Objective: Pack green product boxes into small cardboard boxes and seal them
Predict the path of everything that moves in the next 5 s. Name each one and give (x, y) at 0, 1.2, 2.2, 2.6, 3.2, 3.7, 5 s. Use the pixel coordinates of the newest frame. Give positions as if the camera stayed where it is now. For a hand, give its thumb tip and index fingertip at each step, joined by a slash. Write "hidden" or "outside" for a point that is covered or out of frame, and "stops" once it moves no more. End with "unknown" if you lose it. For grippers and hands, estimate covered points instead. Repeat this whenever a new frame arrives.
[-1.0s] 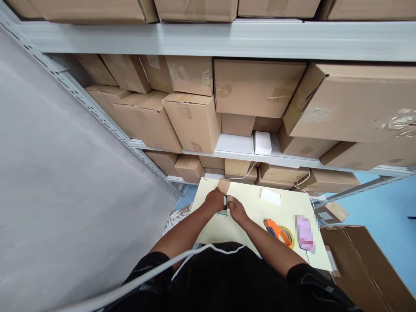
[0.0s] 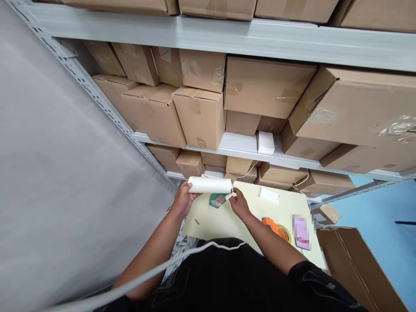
white cylindrical bottle: (211, 185) (235, 191) (229, 185) (236, 197) (238, 188) (240, 186) (249, 191)
left hand: (192, 183)/(195, 181) (230, 202)/(227, 180) (230, 187)/(227, 178) (232, 191)/(243, 187) (231, 199)/(237, 190) (234, 199)/(235, 189) (236, 199)/(246, 199)
right hand: (229, 196)/(230, 189) (229, 197)/(234, 184) (237, 195)/(238, 185) (243, 183)/(235, 183) (246, 184)/(240, 178) (244, 184)/(244, 177) (256, 191)/(248, 183)

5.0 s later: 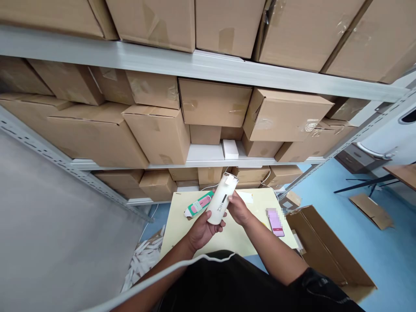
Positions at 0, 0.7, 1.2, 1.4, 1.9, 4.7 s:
white cylindrical bottle: (222, 198) (216, 204) (216, 208) (220, 199) (220, 199) (216, 197)
green and white product box: (199, 205) (199, 205) (199, 205) (199, 205) (199, 205) (208, 215)
left hand: (211, 210)/(221, 207) (203, 213)/(220, 214) (203, 215)/(219, 216) (207, 212)/(216, 203) (207, 207)/(226, 216) (208, 223)/(206, 210)
right hand: (226, 196)/(219, 191) (222, 197)/(217, 196) (223, 201)/(217, 199) (219, 197)/(224, 190) (223, 195)/(218, 195) (213, 201)/(220, 189)

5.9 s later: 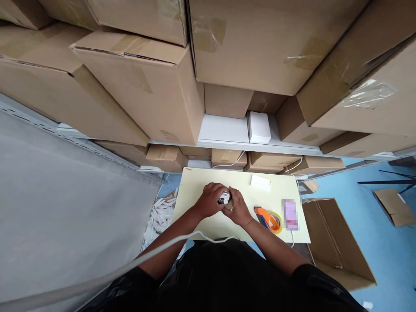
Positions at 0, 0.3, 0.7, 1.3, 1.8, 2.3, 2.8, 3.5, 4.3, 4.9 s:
green and white product box: (225, 203) (224, 202) (225, 200) (225, 198) (226, 199) (225, 198) (224, 200) (219, 197) (195, 175) (198, 175)
left hand: (223, 204)/(229, 190) (220, 210)/(226, 190) (222, 206)/(218, 188) (218, 203)/(222, 200) (217, 202)/(223, 197) (221, 204)/(225, 199) (216, 204)/(218, 195) (214, 206)/(210, 192) (190, 186)/(187, 176) (186, 212)/(187, 207)
right hand: (225, 207)/(228, 187) (224, 209)/(226, 189) (228, 209)/(234, 191) (227, 208)/(226, 200) (228, 206)/(232, 197) (226, 206)/(230, 191) (226, 209)/(227, 196) (219, 208)/(218, 195) unknown

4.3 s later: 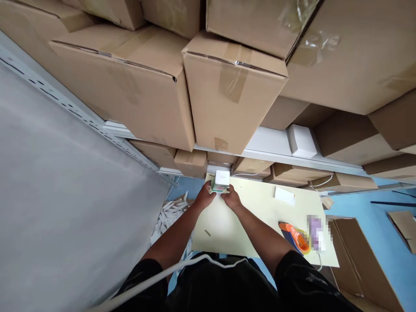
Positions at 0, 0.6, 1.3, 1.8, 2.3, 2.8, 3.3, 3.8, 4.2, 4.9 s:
left hand: (215, 193)/(212, 181) (214, 220)/(214, 215) outside/(240, 303) outside outside unknown

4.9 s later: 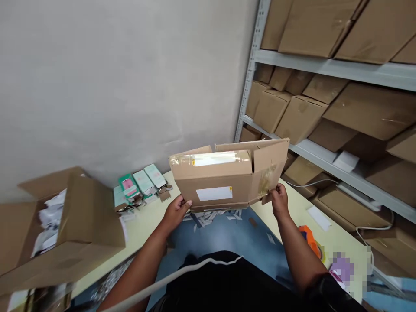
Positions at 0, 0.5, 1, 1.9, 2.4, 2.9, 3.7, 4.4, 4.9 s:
small cardboard box with white labels: (224, 178) (259, 173) (283, 186) (309, 179) (299, 176) (301, 175) (299, 179) (296, 179) (294, 179)
left hand: (192, 201)/(193, 194) (240, 177)/(239, 166) (266, 174)/(265, 171) (278, 168)/(287, 160) (281, 177)/(286, 170) (279, 172)/(279, 176) unknown

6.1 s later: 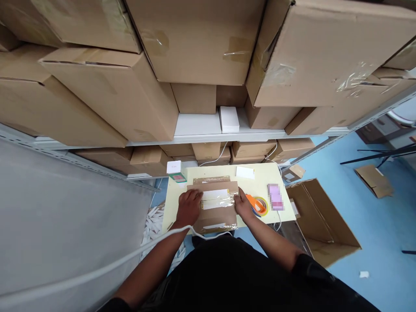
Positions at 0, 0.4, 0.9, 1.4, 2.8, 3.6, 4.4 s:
orange and blue tape dispenser: (257, 205) (257, 205) (257, 205) (255, 201) (214, 215) (205, 217) (204, 218)
left hand: (198, 201)/(202, 192) (205, 196)/(206, 195) (205, 197)/(206, 194) (205, 198)/(207, 194) (206, 200)/(209, 206) (188, 207)/(191, 209) (168, 208)/(171, 211)
right hand: (236, 194)/(236, 187) (251, 191)/(251, 187) (243, 177)/(244, 169) (253, 210)/(254, 206) (221, 208)/(228, 210) (213, 210)/(223, 212) (215, 215)/(225, 211)

